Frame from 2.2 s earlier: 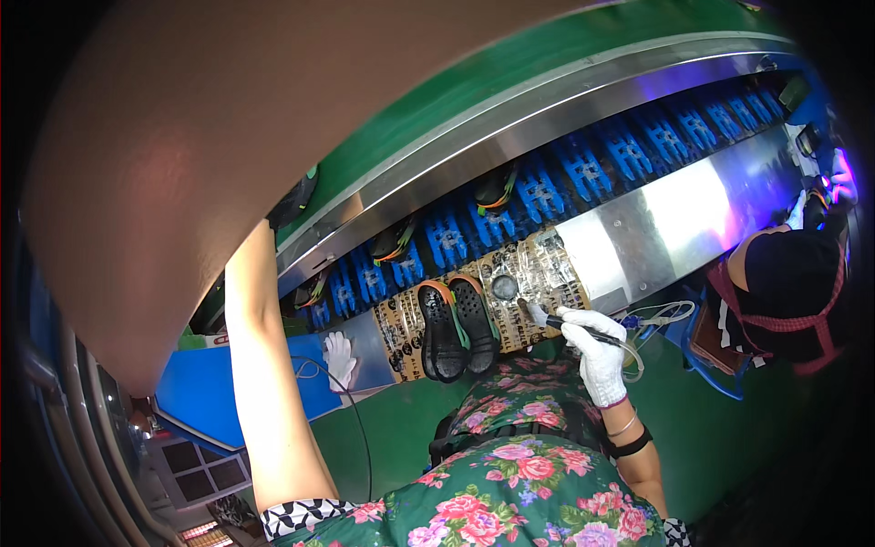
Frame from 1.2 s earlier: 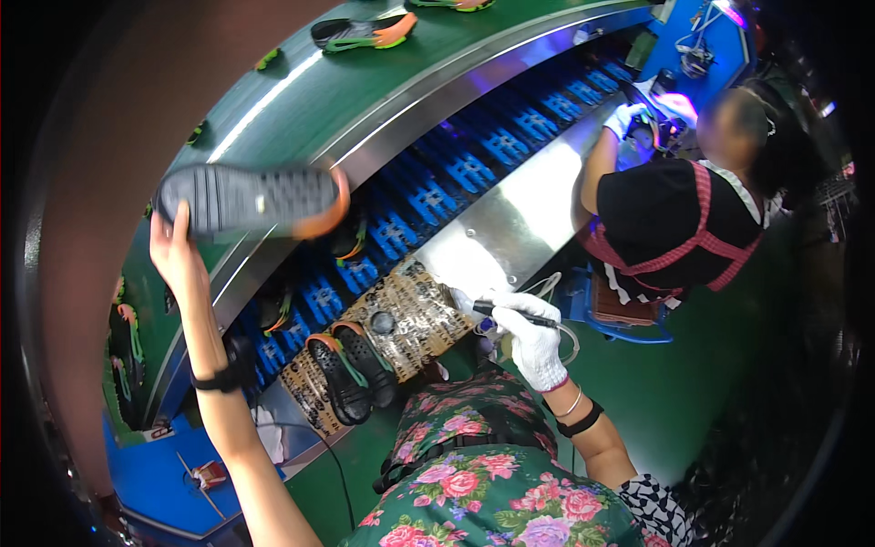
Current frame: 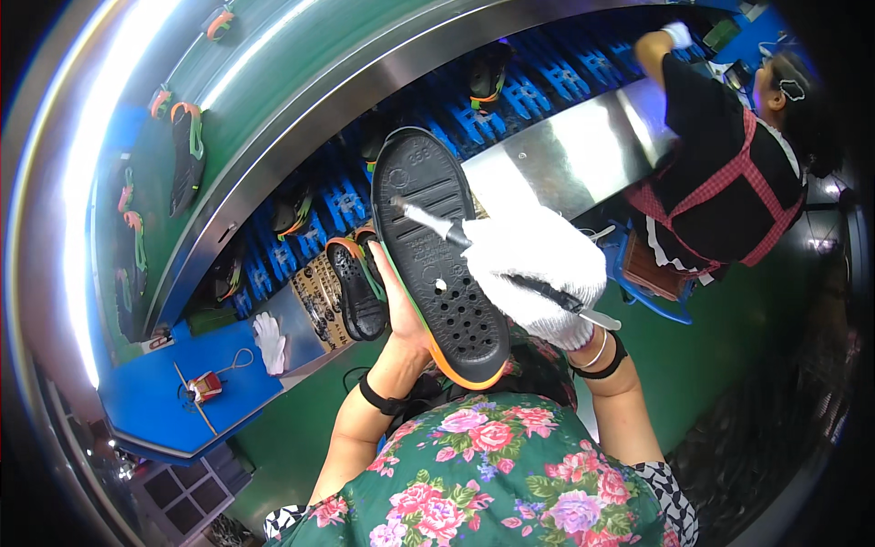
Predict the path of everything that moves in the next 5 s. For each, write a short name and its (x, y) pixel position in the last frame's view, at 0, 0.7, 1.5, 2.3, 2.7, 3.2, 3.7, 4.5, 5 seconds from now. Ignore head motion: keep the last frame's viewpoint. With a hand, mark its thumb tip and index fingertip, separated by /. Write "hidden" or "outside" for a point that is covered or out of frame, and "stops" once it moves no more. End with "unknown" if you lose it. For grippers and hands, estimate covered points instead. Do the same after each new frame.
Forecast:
black shoe sole with orange and green trim: (440, 260) (445, 255) (411, 235) (409, 211) (402, 200) (386, 199) (384, 195) (394, 186) (390, 179)
glue brush with black handle and tube: (468, 241) (447, 208) (419, 262) (448, 248) (448, 267) (462, 280) (473, 271) (483, 285) (493, 280)
left hand: (364, 245)/(434, 210) (379, 254)/(446, 219) (372, 252)/(446, 235) (367, 229)/(459, 226) (372, 219)/(451, 212) (351, 223)/(432, 198) (337, 221)/(430, 188) (351, 212)/(442, 187) (355, 204)/(446, 186)
right hand: (494, 281)/(487, 262) (471, 273)/(458, 252) (449, 304)/(425, 283) (469, 291)/(453, 269) (464, 309)/(448, 291) (482, 304)/(473, 278) (495, 297)/(495, 281) (501, 306)/(498, 290) (515, 301)/(515, 289)

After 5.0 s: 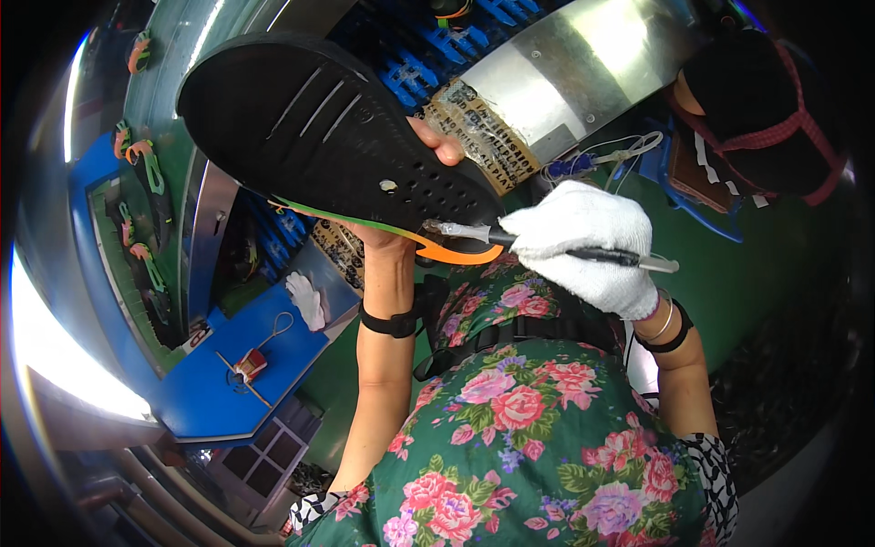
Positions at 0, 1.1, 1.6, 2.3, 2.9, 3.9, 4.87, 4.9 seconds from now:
black shoe sole with orange and green trim: (338, 145) (336, 146) (335, 142) (311, 178) (309, 179) (314, 148) (433, 130) (434, 131)
glue brush with black handle and tube: (500, 237) (484, 268) (478, 274) (503, 268) (500, 280) (506, 232) (489, 270) (484, 254)
left hand: (303, 192)/(416, 130) (289, 204)/(418, 128) (288, 211)/(412, 117) (307, 201)/(384, 145) (322, 192)/(389, 148) (334, 169)/(410, 132) (312, 127)/(454, 79) (311, 128)/(458, 84)
right hand: (531, 259)/(529, 247) (514, 309)/(496, 303) (511, 316)/(494, 312) (527, 312)/(511, 308) (532, 328)/(504, 333) (534, 265)/(524, 253) (518, 306)/(500, 298) (515, 298)/(498, 289)

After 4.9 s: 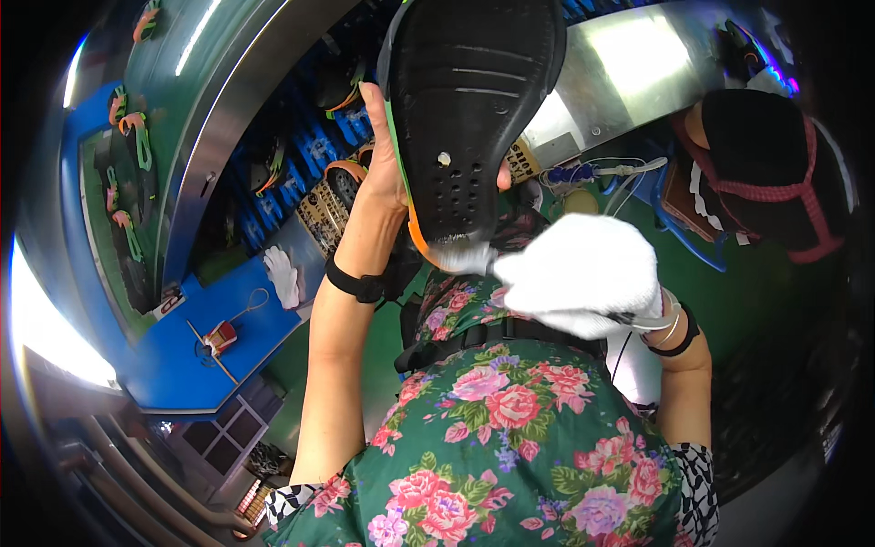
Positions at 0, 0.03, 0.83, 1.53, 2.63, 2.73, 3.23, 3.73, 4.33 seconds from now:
black shoe sole with orange and green trim: (458, 116) (461, 117) (482, 145) (489, 147) (465, 138) (446, 132) (405, 106) (379, 106) (390, 98)
glue brush with black handle and tube: (499, 264) (497, 247) (500, 274) (545, 178) (447, 164) (447, 177) (450, 188) (474, 189) (485, 211)
left hand: (333, 92)/(489, 70) (332, 93)/(493, 75) (438, 82)/(511, 131) (452, 150)/(497, 150) (411, 154)/(502, 128) (403, 149)/(498, 118) (356, 127)/(478, 81) (337, 126)/(430, 58) (331, 128)/(443, 66)
right hand: (522, 304)/(509, 293) (520, 296)/(509, 284) (530, 294)/(523, 284) (544, 184)/(532, 165) (496, 221)/(476, 199) (495, 231)/(471, 197) (477, 237)/(454, 224) (500, 235)/(488, 215) (508, 251)/(497, 241)

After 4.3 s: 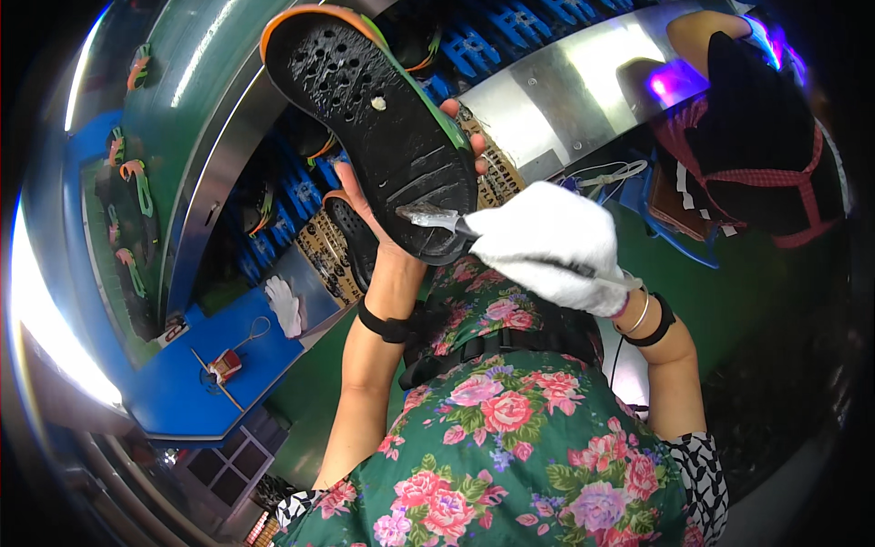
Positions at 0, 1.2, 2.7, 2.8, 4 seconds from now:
black shoe sole with orange and green trim: (383, 130) (473, 138) (341, 180) (340, 180) (176, 118)
glue brush with black handle and tube: (472, 227) (464, 282) (570, 205) (569, 204) (535, 188)
left hand: (331, 158)/(428, 98) (385, 135)/(451, 125) (348, 215)/(359, 144) (344, 215)/(357, 149) (155, 180)/(190, 103)
right hand: (496, 262)/(484, 253) (497, 301)/(481, 294) (592, 208)/(588, 189) (591, 208)/(588, 189) (553, 190)/(547, 177)

